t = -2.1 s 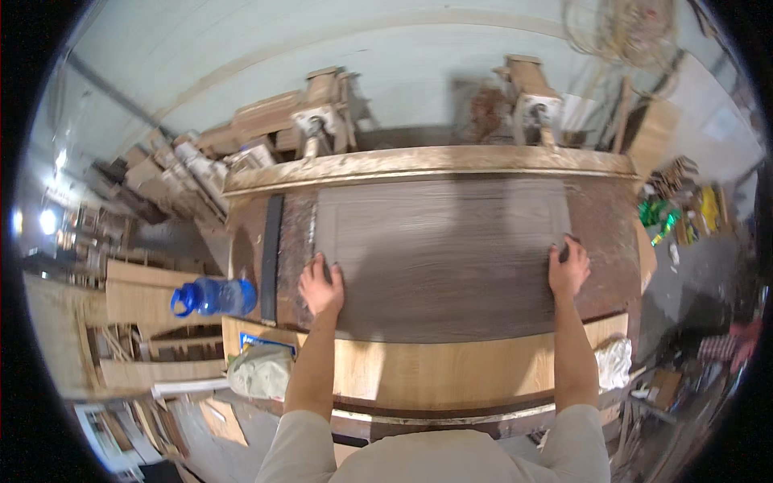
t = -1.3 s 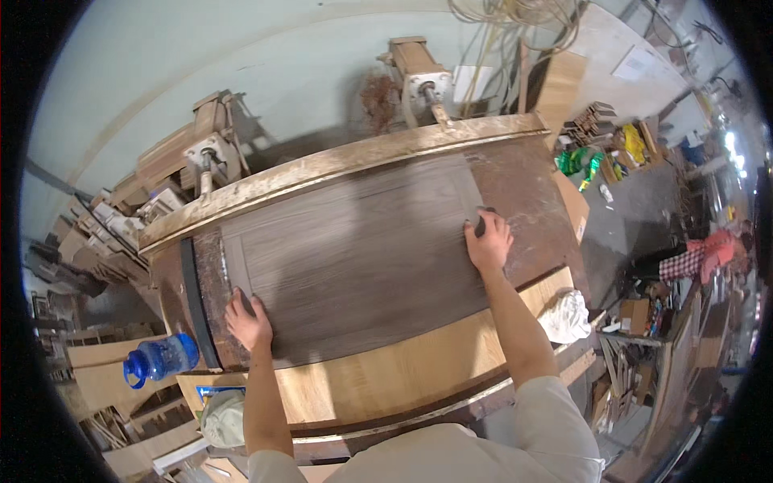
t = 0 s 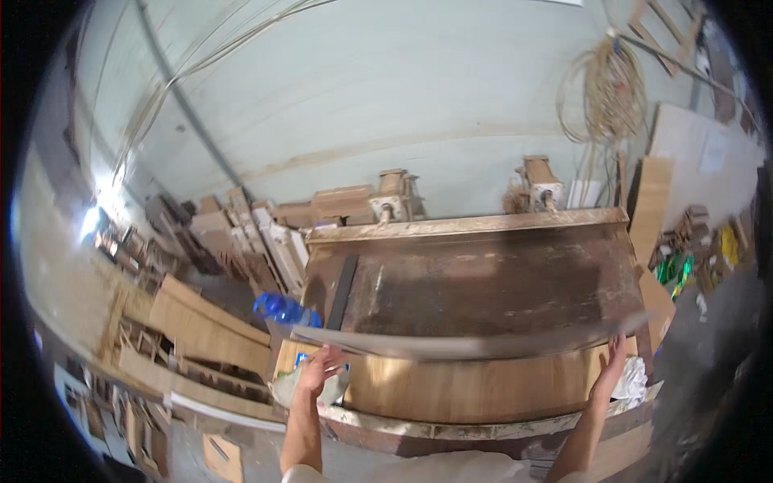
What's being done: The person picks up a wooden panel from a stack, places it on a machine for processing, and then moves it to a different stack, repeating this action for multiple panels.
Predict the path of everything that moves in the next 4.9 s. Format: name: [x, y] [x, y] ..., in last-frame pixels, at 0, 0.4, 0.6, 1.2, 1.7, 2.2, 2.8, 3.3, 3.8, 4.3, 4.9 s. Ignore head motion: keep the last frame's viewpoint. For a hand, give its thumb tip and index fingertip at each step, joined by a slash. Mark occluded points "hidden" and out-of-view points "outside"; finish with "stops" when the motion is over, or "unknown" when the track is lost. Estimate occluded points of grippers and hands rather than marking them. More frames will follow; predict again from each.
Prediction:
gray-brown wooden door panel: [465, 347] [473, 419] [468, 425] [474, 432] [488, 456] hidden hidden hidden hidden hidden hidden
left hand: [321, 342]/[332, 344] [357, 417]/[359, 402] [361, 435]/[363, 412] [357, 396]/[361, 386] [420, 372]/[417, 354] outside/[555, 481] unknown
right hand: [623, 343]/[623, 333] [610, 459]/[612, 439] [590, 456]/[585, 445] [487, 470]/[486, 472] [472, 482]/[464, 472] unknown

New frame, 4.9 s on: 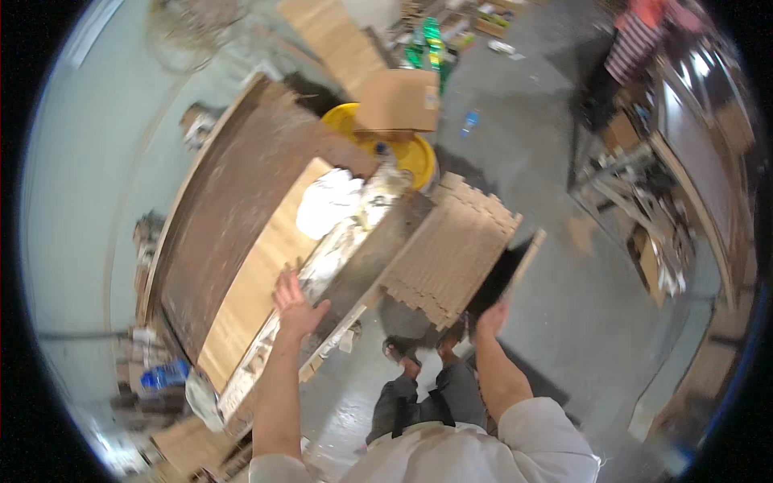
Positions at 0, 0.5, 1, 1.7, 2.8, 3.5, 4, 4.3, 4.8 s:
gray-brown wooden door panel: [507, 278] [536, 315] [566, 366] [220, 300] [214, 254] stops
left hand: [327, 302]/[289, 267] [338, 291]/[302, 257] [330, 318]/[329, 283] [189, 365]/[201, 356] [202, 324]/[192, 323] [191, 314]/[186, 315] stops
right hand: [500, 294]/[506, 292] [550, 334]/[558, 323] outside/[604, 458] [317, 249]/[321, 223] [258, 198]/[261, 176] [252, 193]/[256, 176] stops

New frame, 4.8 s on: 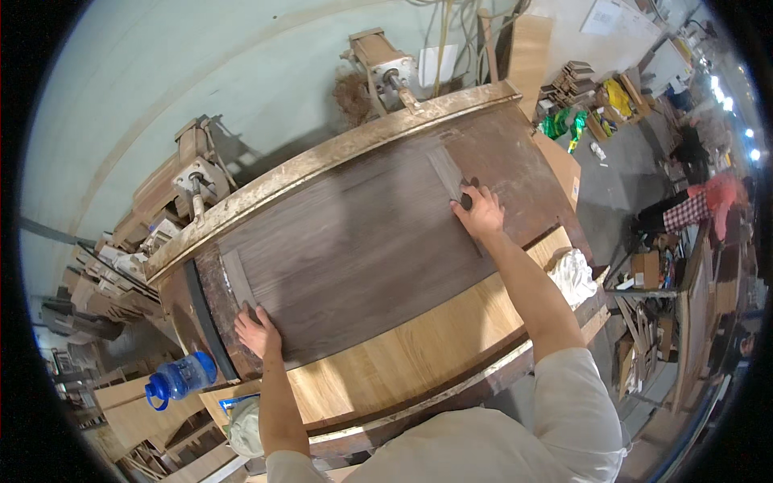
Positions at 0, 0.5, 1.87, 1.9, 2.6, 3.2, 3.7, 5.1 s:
gray-brown wooden door panel: [354, 248] [354, 248] [434, 377] [435, 380] [492, 441] [515, 471] outside outside
left hand: [259, 307]/[245, 303] [257, 308]/[243, 304] [249, 395]/[260, 388] [256, 395]/[267, 389] [411, 387]/[410, 372] [535, 426]/[526, 416] outside [514, 348]/[517, 330]
right hand: [456, 207]/[466, 191] [458, 207]/[466, 185] [579, 307]/[559, 286] [582, 318]/[561, 297] outside/[517, 477] outside outside [525, 463]/[531, 461]

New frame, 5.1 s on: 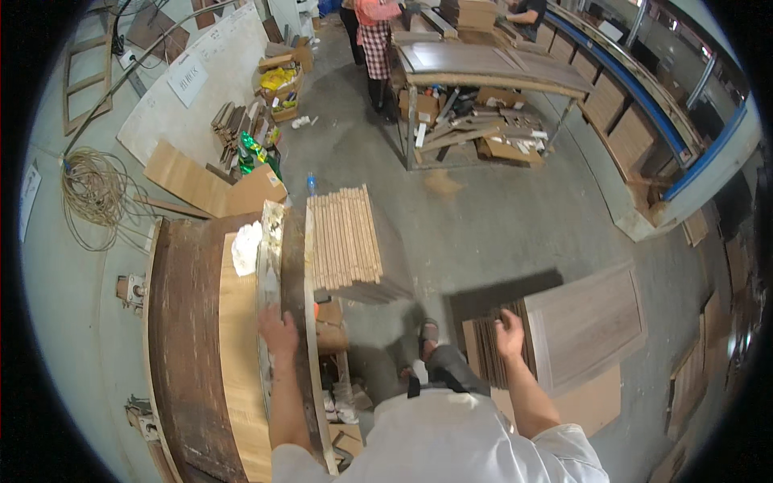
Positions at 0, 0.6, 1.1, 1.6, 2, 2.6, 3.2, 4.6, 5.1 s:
gray-brown wooden door panel: [374, 233] [371, 228] [400, 214] [422, 189] [392, 144] [222, 342] [203, 375] [210, 373] [210, 373]
left hand: [287, 315]/[274, 305] [264, 336]/[248, 332] [267, 339]/[249, 330] [273, 328]/[252, 325] [296, 295]/[274, 288] [212, 476]/[206, 464] [236, 472]/[244, 473] [216, 444]/[210, 449] [216, 445]/[209, 450]
right hand: [499, 323]/[505, 313] [375, 250]/[378, 246] [413, 246]/[419, 245] [473, 232]/[474, 226] [528, 255]/[531, 240] [307, 275]/[311, 253] [205, 297]/[205, 285] [200, 294]/[196, 280] [197, 299]/[194, 284]

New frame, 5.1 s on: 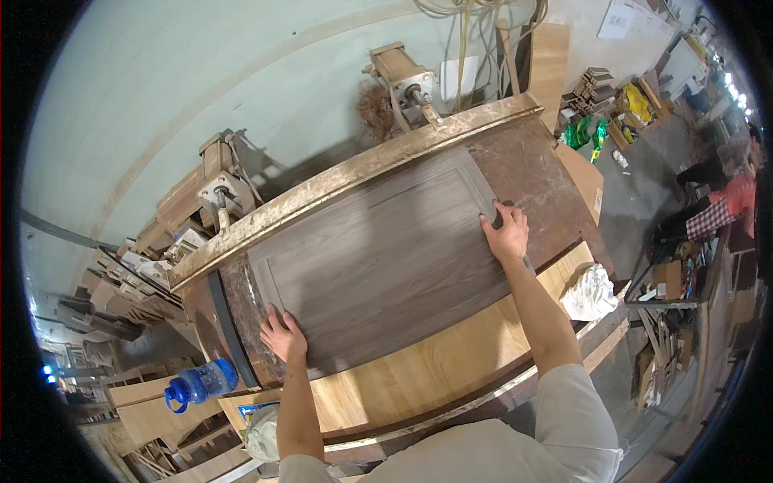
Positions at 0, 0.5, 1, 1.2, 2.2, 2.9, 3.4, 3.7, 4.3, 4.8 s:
gray-brown wooden door panel: [384, 262] [384, 262] [381, 266] [378, 262] [467, 416] [527, 479] outside outside outside outside
left hand: [286, 315]/[270, 306] [286, 315]/[269, 306] [277, 300]/[263, 299] [268, 297]/[259, 301] [320, 392]/[318, 382] [531, 409]/[525, 403] [558, 473]/[552, 473] outside [501, 445]/[494, 441] [506, 450]/[503, 443]
right hand: [485, 219]/[498, 203] [485, 219]/[498, 202] [483, 203]/[500, 193] [491, 190]/[497, 189] [598, 422]/[595, 400] outside outside outside outside outside

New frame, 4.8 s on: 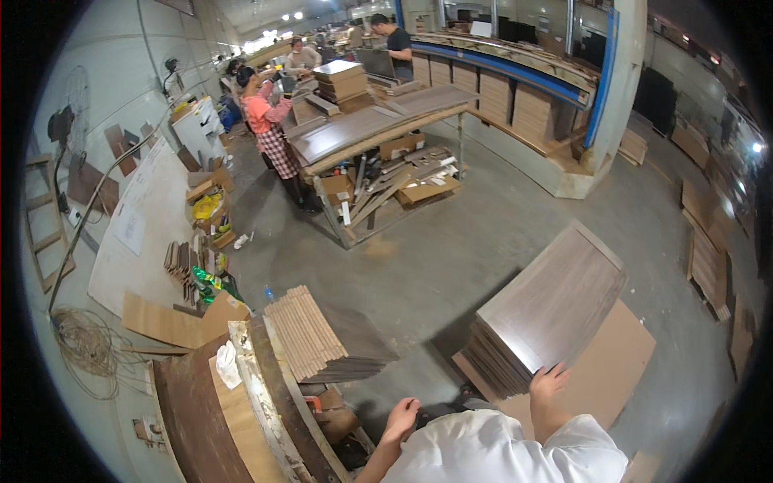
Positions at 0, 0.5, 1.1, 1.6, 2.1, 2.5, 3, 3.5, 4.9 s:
gray-brown wooden door panel: hidden hidden hidden hidden hidden hidden hidden [330, 321] [306, 269]
left hand: [417, 400]/[415, 400] [290, 403]/[285, 400] [284, 423]/[269, 426] outside outside outside [281, 432]/[268, 429] [276, 435]/[264, 433] [299, 409]/[281, 408]
right hand: [543, 370]/[565, 364] [475, 382]/[478, 366] [405, 359]/[405, 356] [402, 357]/[406, 356] [390, 374]/[392, 374] [391, 389]/[394, 385] [414, 407]/[415, 405] [360, 348]/[363, 348] [355, 267]/[371, 269]

